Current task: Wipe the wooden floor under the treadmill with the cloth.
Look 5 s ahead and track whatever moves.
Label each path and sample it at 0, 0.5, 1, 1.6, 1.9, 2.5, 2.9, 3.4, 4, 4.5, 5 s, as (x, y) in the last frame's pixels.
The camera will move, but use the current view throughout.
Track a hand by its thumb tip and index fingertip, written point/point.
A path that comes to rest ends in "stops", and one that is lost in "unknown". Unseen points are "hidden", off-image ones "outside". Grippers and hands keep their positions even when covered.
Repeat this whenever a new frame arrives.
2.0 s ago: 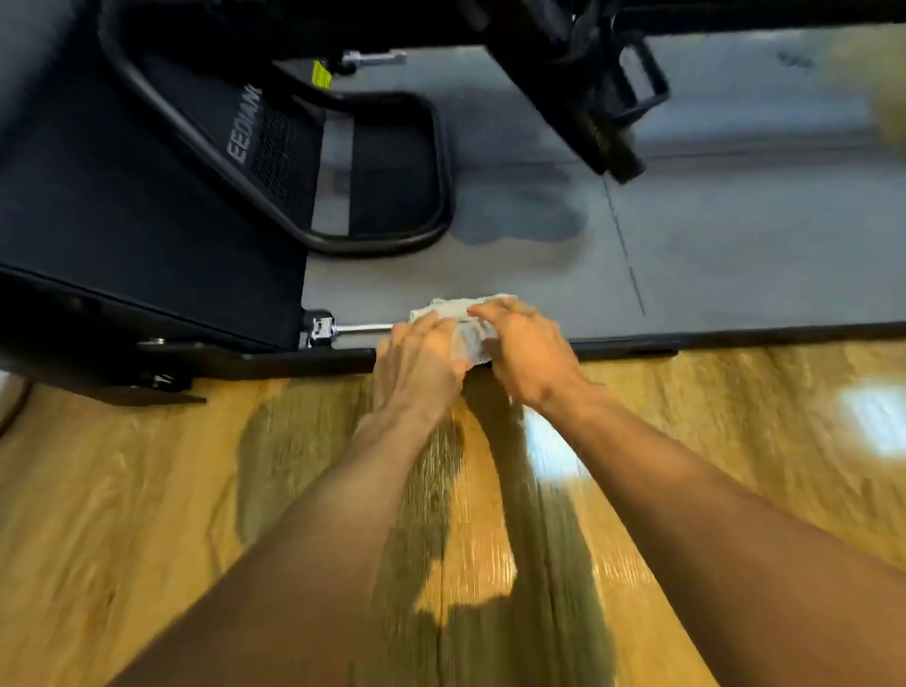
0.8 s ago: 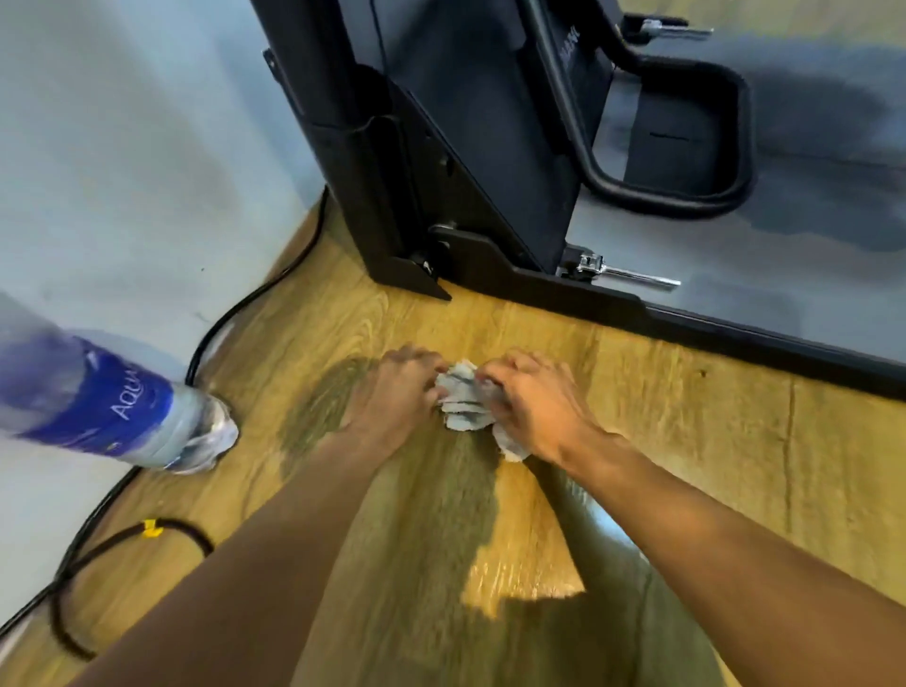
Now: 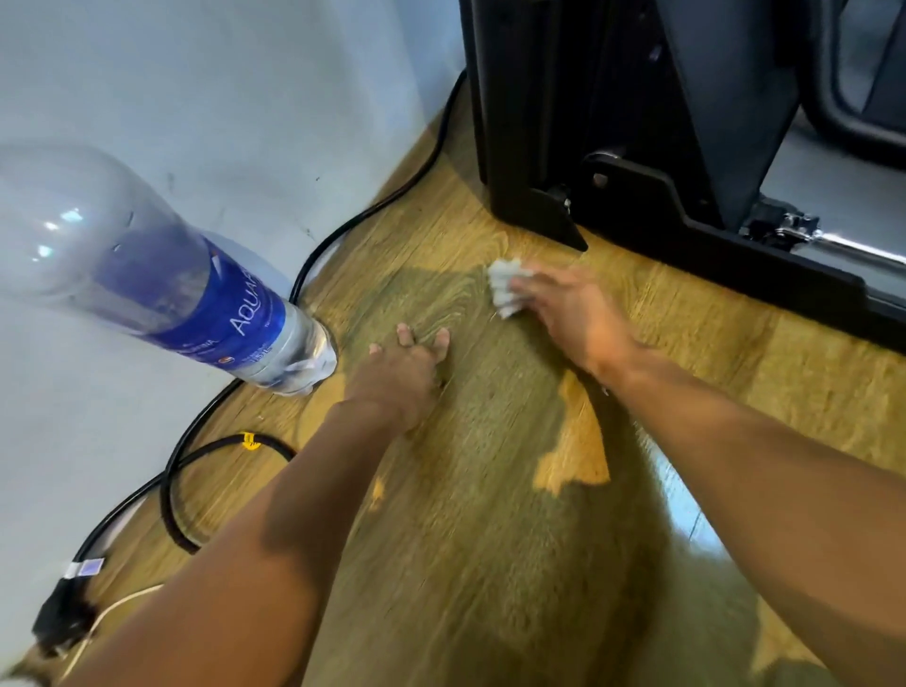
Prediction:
small white cloth: (508, 288) (503, 302) (463, 404) (464, 575) (565, 453) (641, 331) (694, 313) (687, 369) (603, 613) (677, 624) (707, 523)
left hand: (428, 373)/(444, 322) (417, 377)/(438, 321) (402, 402)/(424, 348) (453, 423)/(453, 364) (494, 475)/(490, 364) (490, 490)/(506, 359) (486, 486)/(516, 360) (486, 486)/(515, 362) (516, 487)/(524, 398) (574, 574)/(632, 460) (605, 549)/(650, 444)
right hand: (534, 303)/(506, 280) (526, 334)/(498, 308) (504, 422)/(463, 388) (517, 612)/(473, 594) (620, 474)/(581, 444) (669, 383)/(633, 344) (727, 348)/(695, 315) (744, 416)/(700, 373) (668, 672)/(613, 633) outside/(669, 667) (766, 594)/(712, 539)

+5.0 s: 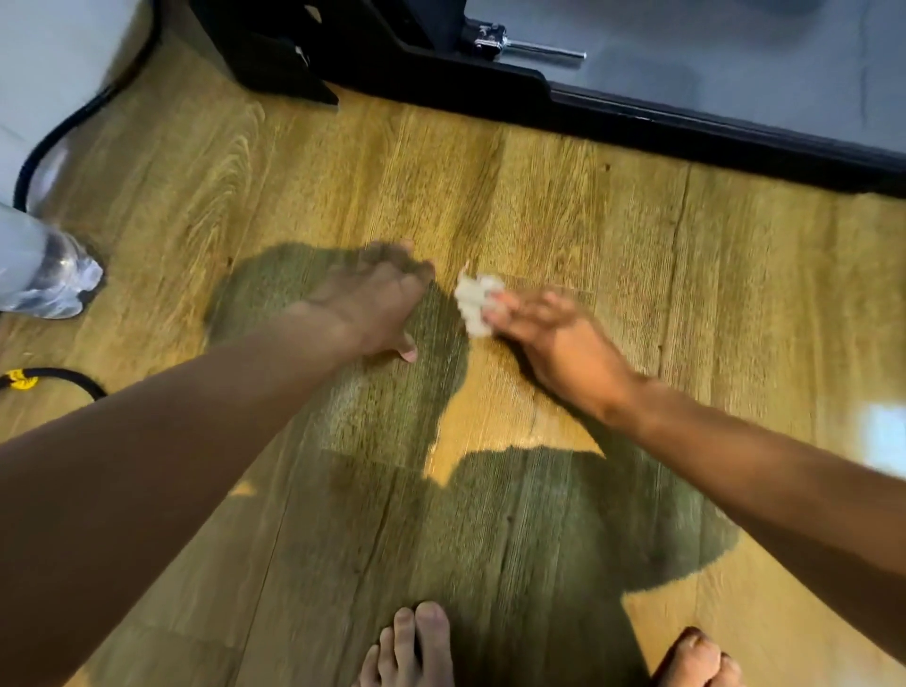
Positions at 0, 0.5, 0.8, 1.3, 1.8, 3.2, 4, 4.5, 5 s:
small white cloth: (478, 305) (518, 195) (571, 152) (570, 202) (536, 339) (577, 308) (600, 282) (588, 401) (594, 520)
left hand: (411, 356)/(429, 260) (409, 357)/(426, 240) (404, 359)/(425, 240) (403, 358)/(424, 242) (401, 350)/(429, 248) (516, 387)/(550, 266) (511, 386)/(547, 266) (517, 379)/(554, 264) (509, 384)/(570, 279)
right hand: (530, 343)/(482, 313) (544, 245)/(512, 218) (600, 165)/(577, 143) (593, 235)/(576, 207) (579, 368)/(545, 336) (615, 331)/(584, 310) (630, 324)/(604, 293) (637, 458)/(598, 429) (657, 559)/(611, 534)

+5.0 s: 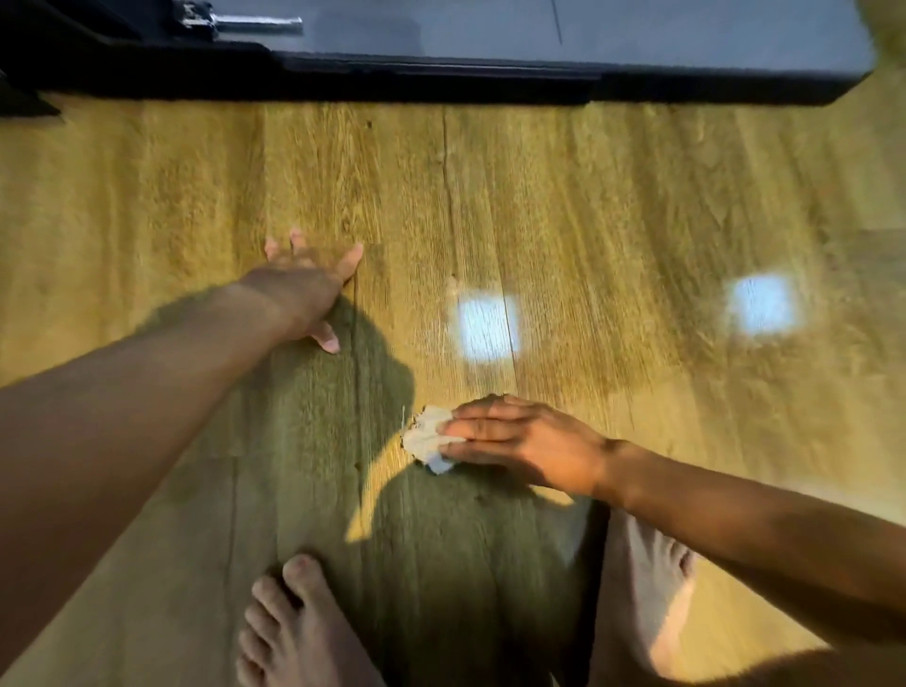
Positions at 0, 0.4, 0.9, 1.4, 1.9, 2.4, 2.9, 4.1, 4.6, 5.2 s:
small white cloth: (432, 439) (452, 292) (469, 219) (460, 135) (482, 112) (476, 211) (492, 296) (537, 206) (549, 222) (577, 271)
left hand: (328, 347)/(355, 235) (348, 345)/(354, 256) (375, 347)/(363, 230) (369, 348)/(364, 220) (372, 342)/(368, 220) (371, 348)/(367, 222) (371, 346)/(369, 221) (466, 317)/(482, 208) (467, 317)/(483, 209) (467, 317)/(473, 209)
right hand: (493, 451)/(443, 445) (487, 323)/(460, 298) (498, 273)/(468, 242) (494, 153)/(468, 133) (499, 144)/(476, 130) (516, 242)/(484, 216) (534, 344)/(502, 324) (570, 203)/(543, 195) (583, 229)/(561, 216) (607, 297)/(583, 272)

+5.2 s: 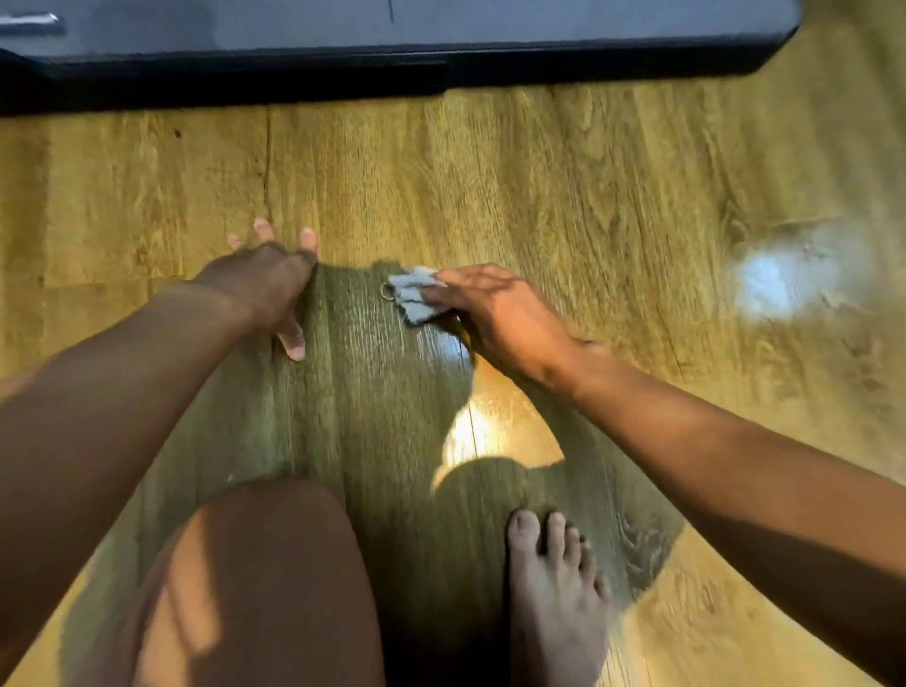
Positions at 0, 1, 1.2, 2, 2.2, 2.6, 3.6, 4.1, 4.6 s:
small white cloth: (416, 295) (456, 206) (458, 281) (481, 112) (474, 167) (498, 234) (524, 270) (530, 194) (547, 116)
left hand: (297, 352)/(304, 225) (398, 313)/(404, 188) (398, 311)/(403, 186) (396, 313)/(404, 185) (397, 312)/(402, 183) (405, 310)/(415, 188) (393, 310)/(459, 215) (448, 332)/(487, 200) (469, 326)/(487, 201)
right hand: (456, 323)/(423, 296) (505, 225)/(466, 200) (503, 307)/(464, 285) (519, 128)/(486, 106) (512, 194)/(482, 170) (540, 258)/(508, 236) (581, 297)/(542, 268) (562, 216)/(541, 197) (586, 123)/(560, 100)

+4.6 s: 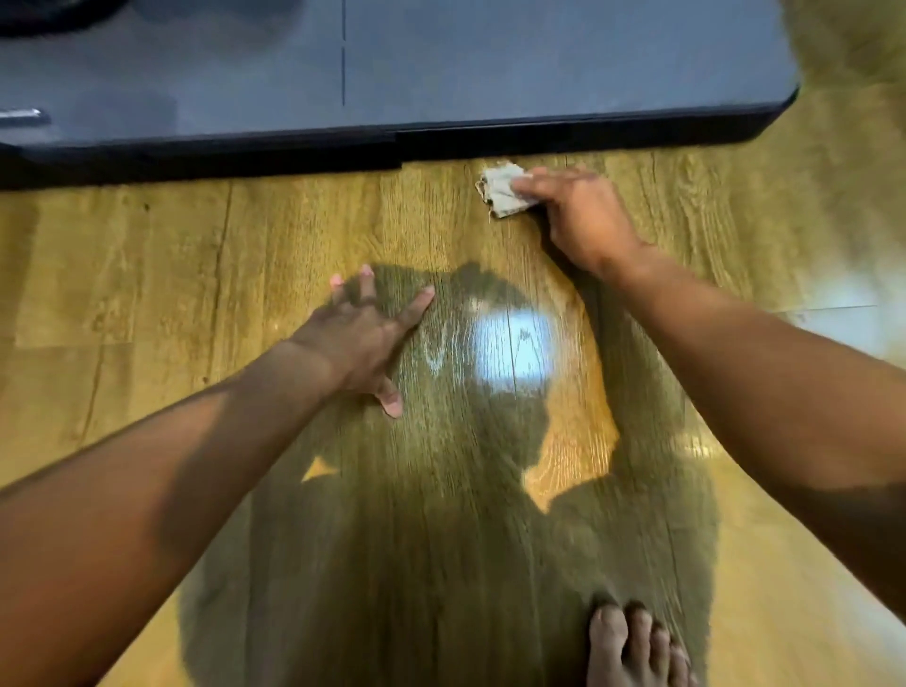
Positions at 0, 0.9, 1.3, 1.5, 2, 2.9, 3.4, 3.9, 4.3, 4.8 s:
small white cloth: (505, 190) (505, 351) (502, 512) (534, 345) (546, 333) (547, 297) (570, 364) (592, 517) (607, 460) (632, 361)
left hand: (402, 408)/(429, 280) (396, 409)/(431, 279) (394, 410)/(436, 278) (392, 410)/(435, 279) (474, 392)/(478, 260) (481, 387)/(484, 260) (477, 392)/(483, 261) (477, 391)/(482, 266) (527, 372)/(513, 266) (564, 368)/(577, 249)
right hand: (546, 198)/(519, 174) (552, 346)/(521, 331) (569, 489)/(517, 486) (566, 396)/(539, 367) (577, 363)/(552, 332) (592, 284)/(559, 273) (620, 381)/(582, 366) (648, 515)/(608, 500) (662, 507)/(623, 482) (672, 387)/(643, 364)

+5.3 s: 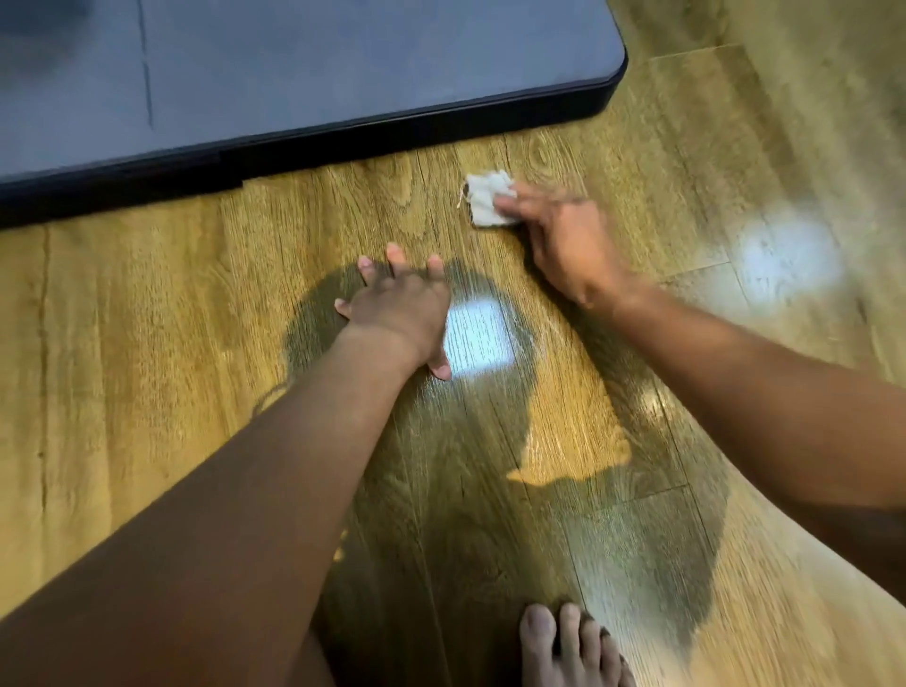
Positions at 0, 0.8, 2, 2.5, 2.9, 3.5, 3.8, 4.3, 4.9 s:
small white cloth: (491, 198) (523, 216) (550, 412) (532, 179) (561, 134) (568, 261) (576, 317) (588, 373) (597, 325)
left hand: (444, 369)/(434, 249) (444, 373)/(434, 256) (466, 347)/(458, 229) (455, 337)/(461, 245) (466, 341)/(463, 209) (461, 345)/(465, 212) (467, 345)/(476, 211) (453, 339)/(496, 240) (496, 375)/(535, 248)
right hand: (511, 234)/(494, 218) (556, 243)/(526, 224) (595, 448)/(562, 428) (562, 210)/(539, 186) (600, 146)/(579, 123) (608, 283)/(581, 265) (617, 330)/(588, 309) (626, 396)/(599, 371) (644, 340)/(605, 317)

